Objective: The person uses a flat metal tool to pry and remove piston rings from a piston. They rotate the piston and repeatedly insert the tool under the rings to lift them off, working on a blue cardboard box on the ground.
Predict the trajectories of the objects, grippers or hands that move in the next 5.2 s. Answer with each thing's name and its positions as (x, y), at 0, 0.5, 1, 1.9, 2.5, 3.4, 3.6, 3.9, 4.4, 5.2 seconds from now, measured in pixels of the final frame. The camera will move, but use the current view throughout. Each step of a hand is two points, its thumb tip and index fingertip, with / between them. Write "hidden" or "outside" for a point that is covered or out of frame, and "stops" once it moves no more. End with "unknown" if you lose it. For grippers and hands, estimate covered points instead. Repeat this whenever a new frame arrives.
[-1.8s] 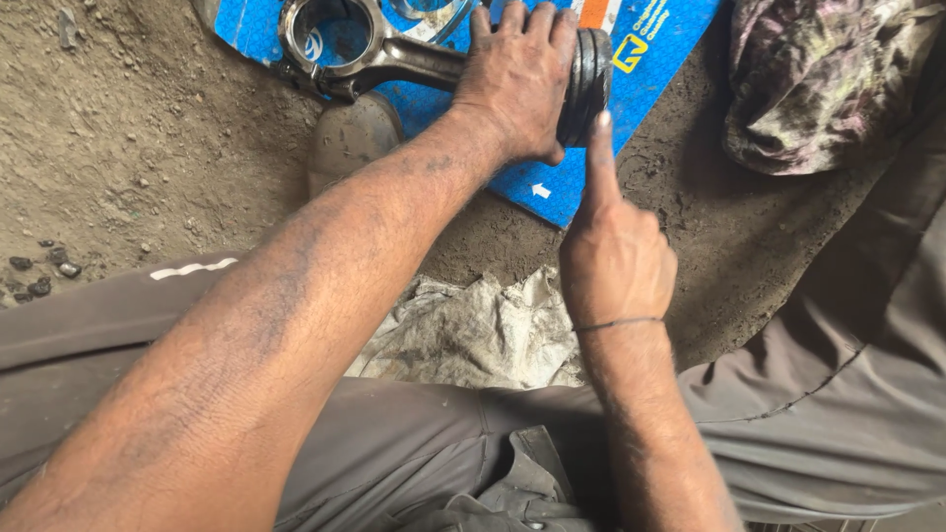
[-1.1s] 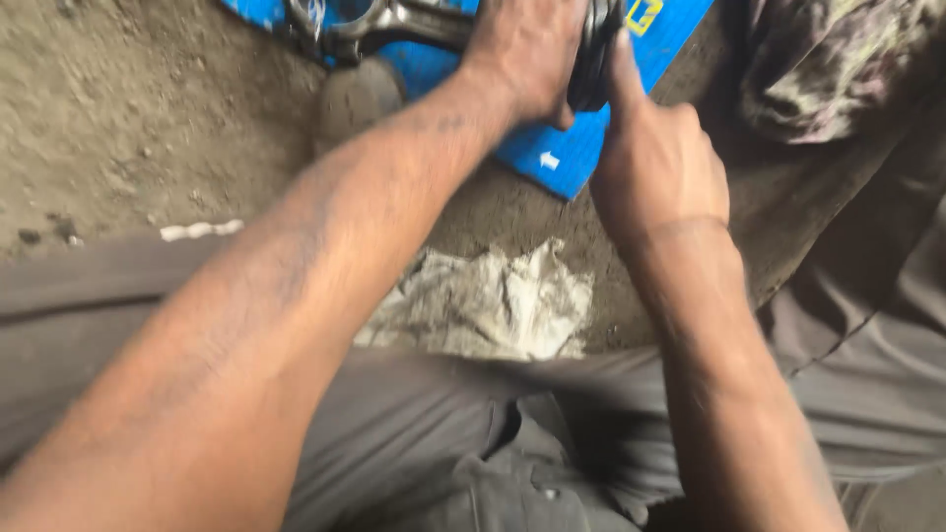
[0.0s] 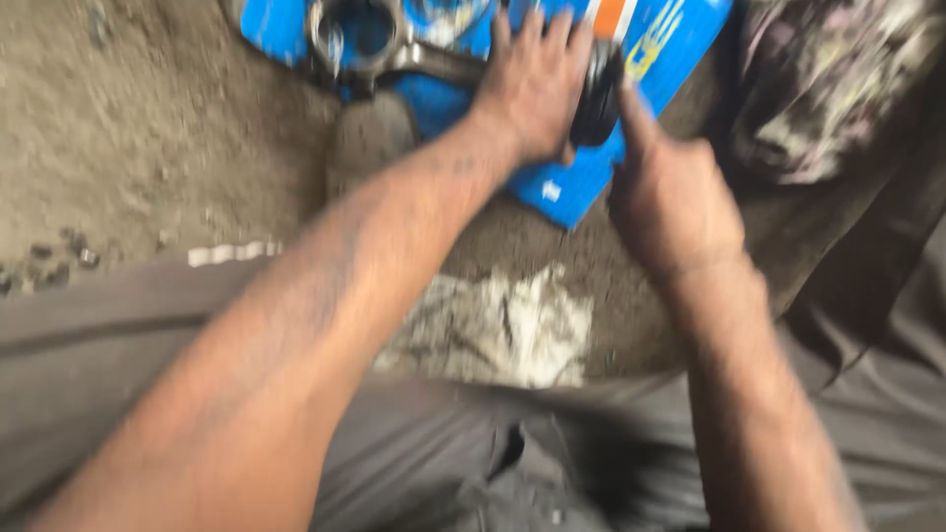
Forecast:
piston with connecting rod: (467, 69) (467, 60) (456, 67) (461, 55) (461, 55) (459, 58) (447, 66) (452, 68) (452, 59) (451, 58)
left hand: (561, 166)/(579, 22) (562, 162)/(582, 26) (563, 153)/(571, 29) (554, 158)/(569, 32) (559, 157)/(574, 33) (556, 160)/(573, 29) (556, 146)/(570, 10) (554, 150)/(574, 12) (559, 145)/outside (544, 151)/(562, 6)
right hand: (623, 160)/(626, 65) (620, 178)/(622, 86) (596, 185)/(616, 97) (605, 201)/(620, 99) (596, 209)/(612, 116) (590, 184)/(614, 91) (590, 189)/(613, 91) (597, 187)/(617, 85) (606, 209)/(635, 115) (603, 171)/(587, 190)

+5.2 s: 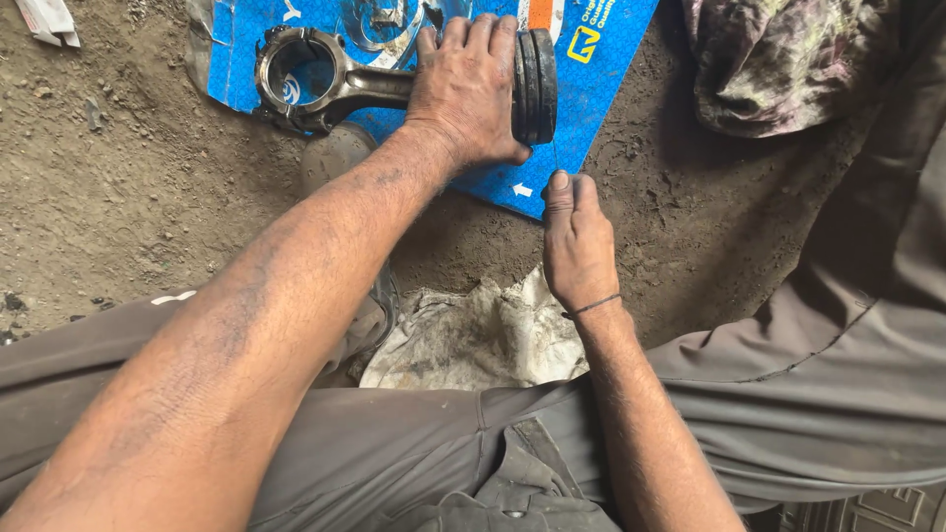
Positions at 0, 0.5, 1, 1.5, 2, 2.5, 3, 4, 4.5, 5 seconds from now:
flat orange hacksaw blade: hidden (545, 153) (548, 194) (555, 231) (553, 222) (562, 210) (566, 188) (564, 212) stops
left hand: (516, 157)/(502, 14) (520, 160)/(501, 17) (519, 161)/(502, 20) (524, 160)/(508, 21) (530, 151)/(507, 16) (531, 159)/(512, 25) (530, 169)/(510, 38) (529, 160)/(508, 33) (527, 164)/(506, 31) (526, 150)/(506, 17)
right hand: (558, 172)/(553, 191) (548, 166)/(545, 164) (553, 125)/(536, 188) (558, 117)/(545, 178) (557, 119)/(545, 182) (554, 117)/(547, 173) (562, 97)/(555, 150) (556, 91)/(548, 158) (552, 108)/(548, 179) (544, 89)/(542, 143)

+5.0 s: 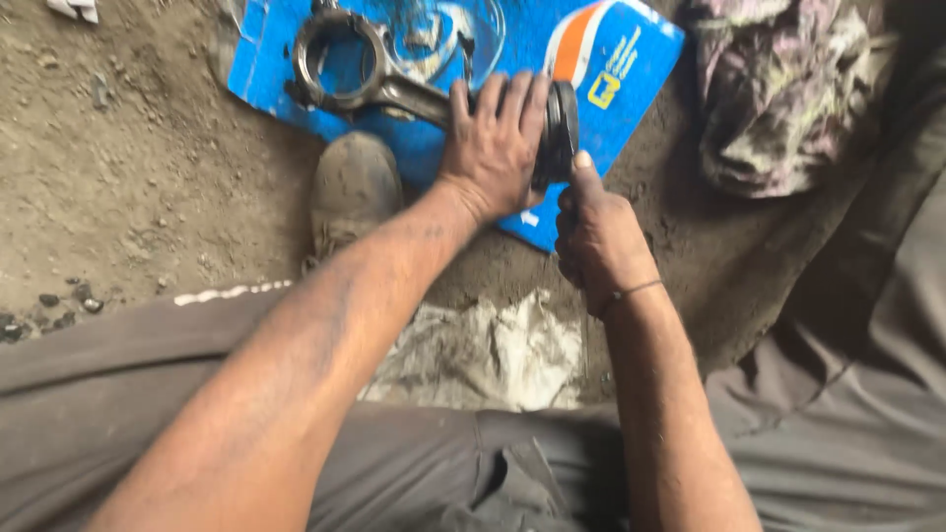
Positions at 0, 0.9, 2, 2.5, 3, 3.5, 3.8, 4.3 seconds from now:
piston with connecting rod: (438, 106) (435, 109) (439, 89) (435, 82) (433, 84) (427, 57) (434, 60) (441, 64)
flat orange hacksaw blade: (579, 244) (581, 253) (575, 239) (570, 199) (590, 243) (562, 224) (558, 232) hidden
left hand: (543, 178)/(545, 55) (543, 175)/(543, 54) (537, 183)/(539, 59) (534, 176)/(535, 56) (528, 172)/(536, 44) (517, 153)/(549, 10) (523, 155)/(553, 20) (524, 152)/(555, 26)
right hand: (580, 130)/(571, 179) (588, 127)/(576, 185) (575, 145)/(558, 187) (576, 165)/(560, 218) (595, 186)/(565, 199) (562, 175)/(618, 124) (547, 181)/(603, 119) (560, 160)/(607, 82)

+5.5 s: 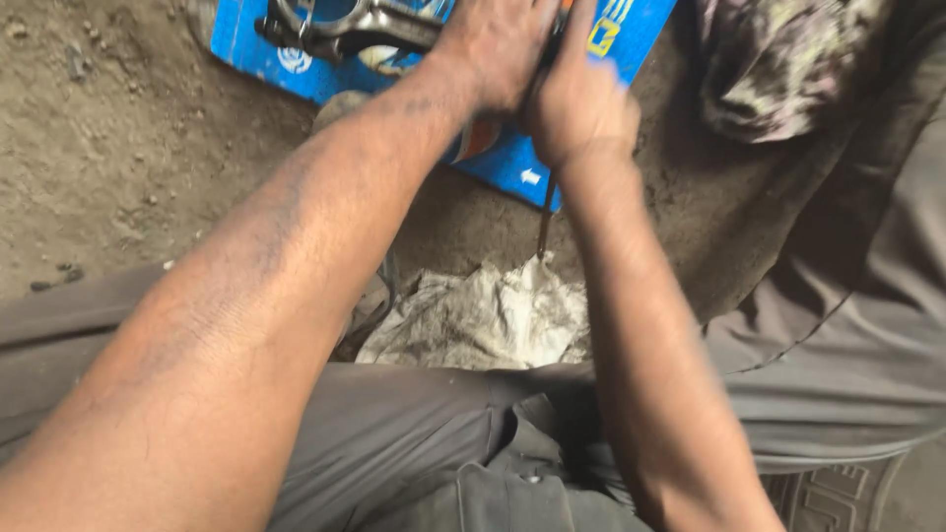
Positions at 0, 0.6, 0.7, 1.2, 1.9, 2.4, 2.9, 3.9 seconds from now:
piston with connecting rod: (423, 33) (422, 44) (421, 42) (419, 55) (417, 44) (425, 55) (430, 42) (423, 39)
flat orange hacksaw blade: (551, 180) (542, 177) (557, 150) (550, 192) (557, 160) (539, 211) (546, 172) (545, 182)
left hand: (523, 113)/(547, 20) (519, 107)/(547, 4) (524, 110)/(549, 15) (525, 114)/(545, 0) (524, 126)/(547, 9) (520, 122)/(545, 9) (528, 115)/(548, 8) (528, 128)/(552, 4)
right hand: (544, 98)/(595, 10) (535, 110)/(603, 26) (532, 97)/outside (540, 110)/(602, 22) (536, 116)/(591, 34) (538, 144)/(599, 58) (540, 132)/(601, 50) (545, 152)/(596, 70)

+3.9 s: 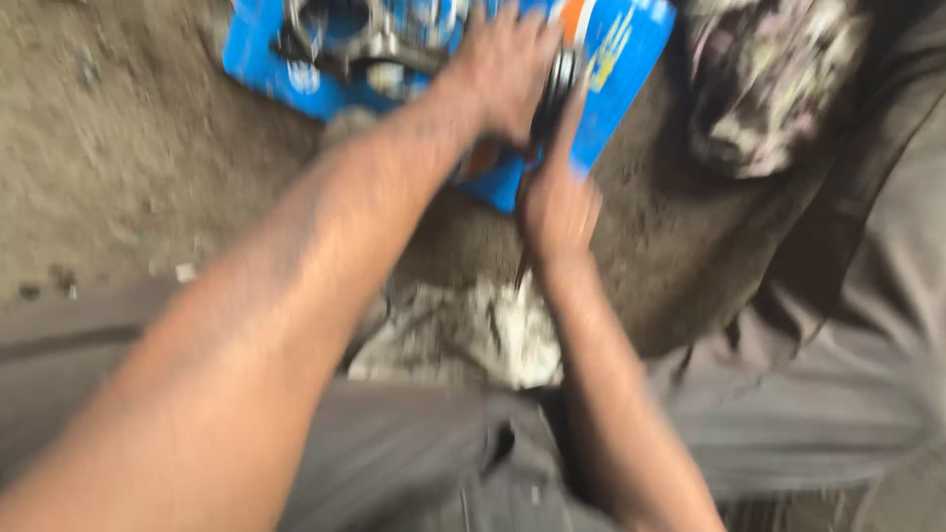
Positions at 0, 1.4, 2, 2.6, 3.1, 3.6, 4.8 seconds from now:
piston with connecting rod: (429, 59) (431, 71) (427, 71) (430, 61) (442, 61) (427, 80) (435, 72)
flat orange hacksaw blade: (542, 199) hidden hidden (545, 216) (569, 193) (557, 216) (556, 257)
left hand: (527, 148)/(553, 32) (524, 145)/(552, 32) (527, 138)/(548, 39) (526, 128)/(555, 20) (527, 160)/(557, 38) (525, 147)/(554, 27) (528, 173)/(545, 38)
right hand: (542, 171)/(594, 97) (535, 191)/(582, 122) (536, 180)/(591, 109) (534, 133)/(599, 50) (555, 141)/(592, 61) (547, 119)/(587, 40) (558, 167)/(568, 139)

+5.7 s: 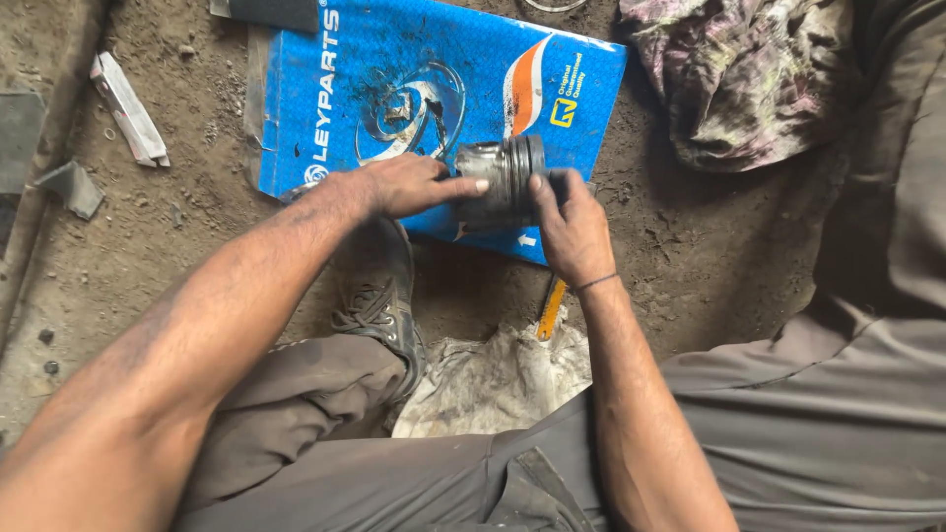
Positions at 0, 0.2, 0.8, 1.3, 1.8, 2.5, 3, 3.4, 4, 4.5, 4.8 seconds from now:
piston with connecting rod: (429, 185) (422, 188) (420, 198) (419, 195) (428, 189) (430, 194) (414, 199) (417, 224) (414, 206) (409, 223) (412, 224)
flat orange hacksaw blade: (560, 273) (550, 268) (571, 244) (590, 271) hidden hidden hidden hidden (539, 259) hidden hidden
left hand: (481, 186)/(442, 181) (481, 176)/(435, 206) (496, 171)/(452, 196) (498, 145)/(459, 186) (502, 140)/(461, 179) (509, 163)/(466, 184) (497, 151)/(454, 189) (500, 167)/(452, 184) (497, 172)/(452, 201) (493, 167)/(447, 197) (496, 172)/(449, 191)
right hand: (539, 173)/(546, 172) (538, 182)/(542, 185) (558, 215)/(604, 204) (597, 203)/(608, 178) (528, 241)/(528, 169) (535, 222)/(542, 154) (530, 237)/(526, 166) (530, 243)/(536, 173) (522, 224)/(527, 158) (519, 251)/(522, 177) (520, 249)/(525, 177)

